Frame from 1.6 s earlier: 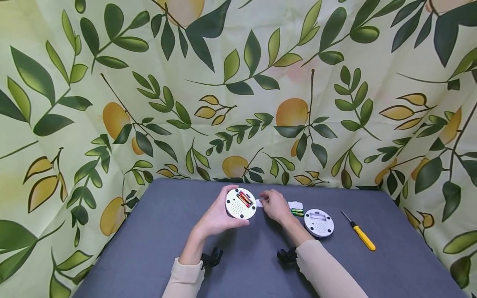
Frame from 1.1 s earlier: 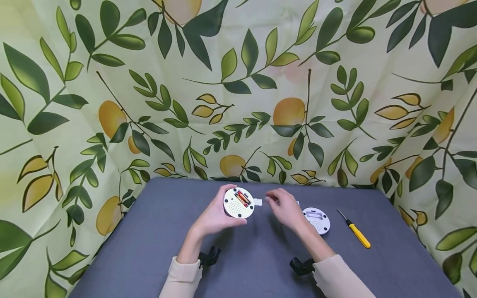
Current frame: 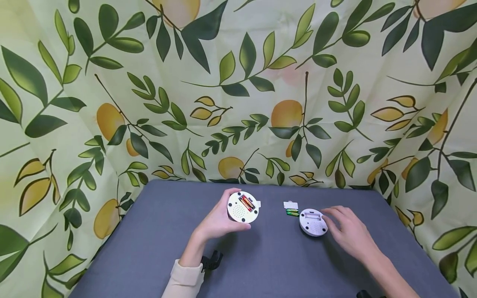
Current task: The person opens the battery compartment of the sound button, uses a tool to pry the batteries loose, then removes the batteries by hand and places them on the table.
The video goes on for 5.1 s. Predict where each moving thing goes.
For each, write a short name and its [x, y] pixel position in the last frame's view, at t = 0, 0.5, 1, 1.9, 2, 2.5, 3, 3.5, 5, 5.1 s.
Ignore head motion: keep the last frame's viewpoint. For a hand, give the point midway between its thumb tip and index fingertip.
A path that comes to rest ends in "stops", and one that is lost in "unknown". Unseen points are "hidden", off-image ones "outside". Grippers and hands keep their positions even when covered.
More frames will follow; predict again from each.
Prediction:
yellow-handled screwdriver: [352, 229] [352, 229] [351, 230] [352, 228] [353, 229] [357, 226] [357, 224] [351, 216] [312, 205] [308, 204]
right hand: [327, 218] [349, 221] [360, 228] [361, 233] [362, 232] [364, 229] [363, 225] [355, 217] [315, 206] [312, 206]

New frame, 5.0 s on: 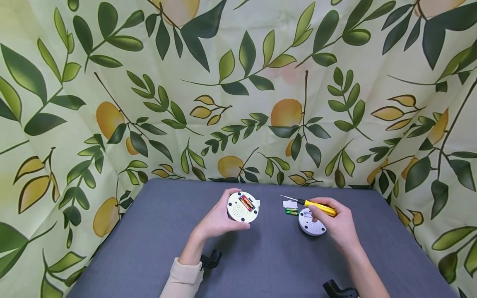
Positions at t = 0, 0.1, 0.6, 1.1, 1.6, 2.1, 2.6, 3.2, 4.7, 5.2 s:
yellow-handled screwdriver: [311, 204] [306, 204] [298, 200] [291, 199] [289, 202] [287, 207] stops
red and black battery: [248, 202] [248, 202] [249, 201] [250, 201] [252, 203] [252, 205] [253, 207] [255, 210] [250, 205] [251, 206]
right hand: [315, 205] [312, 205] [303, 202] [298, 201] [295, 204] [293, 208] [294, 208] [295, 210] [291, 213] [291, 213]

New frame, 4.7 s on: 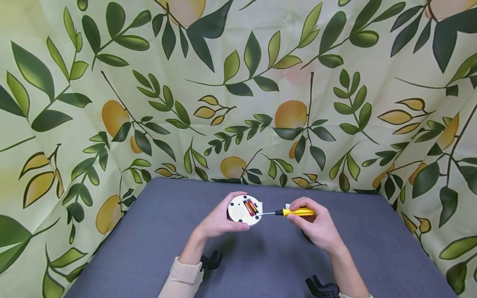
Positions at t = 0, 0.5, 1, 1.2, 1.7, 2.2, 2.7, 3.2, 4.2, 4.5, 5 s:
round white sound button: [244, 210] [245, 211] [246, 211] [246, 212] [247, 213] [248, 214] [250, 216] [252, 220] [252, 223] stops
yellow-handled screwdriver: [287, 213] [288, 213] [289, 211] [289, 211] [285, 202] [279, 201] [279, 203] [281, 204] [281, 206] stops
red and black battery: [252, 207] [253, 207] [254, 207] [254, 208] [255, 210] [256, 211] [258, 214] [261, 218] [261, 220] [261, 223] [264, 230]
red and black battery: [249, 209] [250, 209] [251, 210] [251, 210] [251, 211] [253, 212] [254, 215] [257, 219] [257, 221] stops
left hand: [249, 211] [250, 211] [251, 212] [251, 212] [252, 214] [254, 215] [255, 218] [257, 221] [257, 224] [258, 226] [259, 228]
right hand: [293, 216] [294, 216] [297, 213] [297, 213] [291, 203] [286, 204] [286, 204] [289, 204] [288, 208] stops

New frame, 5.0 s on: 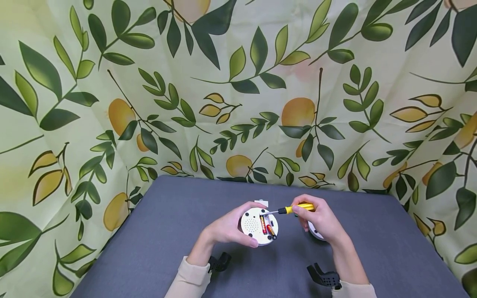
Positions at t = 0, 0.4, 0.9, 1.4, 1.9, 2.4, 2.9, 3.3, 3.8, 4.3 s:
yellow-handled screwdriver: [289, 209] [289, 210] [289, 210] [289, 210] [288, 207] [293, 209] [309, 214] [328, 219] [357, 224] [366, 227]
red and black battery: [271, 230] [270, 227] [270, 228] [270, 227] [269, 225] [269, 223] [269, 222] [269, 221] [266, 218] [265, 218]
red and black battery: [264, 224] [264, 224] [264, 224] [264, 224] [263, 221] [263, 220] [262, 219] [262, 218] [260, 215] [259, 215]
left hand: [265, 228] [265, 227] [266, 228] [266, 227] [264, 225] [264, 224] [264, 223] [264, 222] [262, 219] [261, 219]
right hand: [296, 211] [296, 210] [294, 211] [294, 210] [294, 208] [301, 209] [317, 214] [335, 221] [362, 227] [375, 231]

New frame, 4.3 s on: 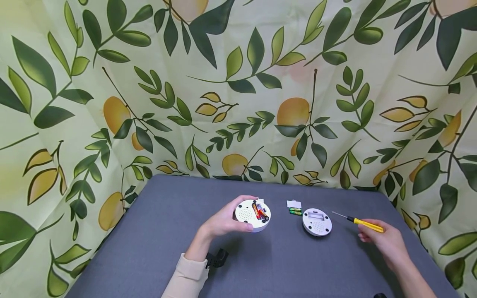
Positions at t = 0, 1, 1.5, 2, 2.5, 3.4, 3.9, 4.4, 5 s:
right hand: [366, 226] [372, 228] [363, 231] [362, 221] [341, 212] [304, 215] [279, 221] [269, 223] [271, 216]

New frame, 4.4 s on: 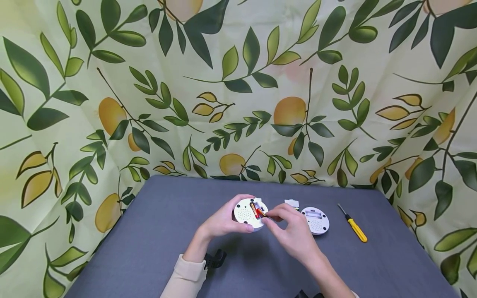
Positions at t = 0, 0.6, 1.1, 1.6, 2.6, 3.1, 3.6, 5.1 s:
round white sound button: [250, 214] [249, 213] [246, 211] [244, 209] [238, 207] stops
red and black battery: [262, 214] [262, 210] [264, 206] [265, 200] [261, 203] [259, 206] [258, 206] hidden
red and black battery: [254, 210] [253, 210] [250, 207] [247, 206] [242, 204] [240, 203] [241, 203] hidden
left hand: [256, 215] [255, 214] [251, 212] [248, 210] [243, 207] [241, 206] [241, 206] [244, 208]
right hand: [266, 223] [268, 215] [272, 209] [272, 204] [264, 206] [263, 209] [264, 205] [241, 201]

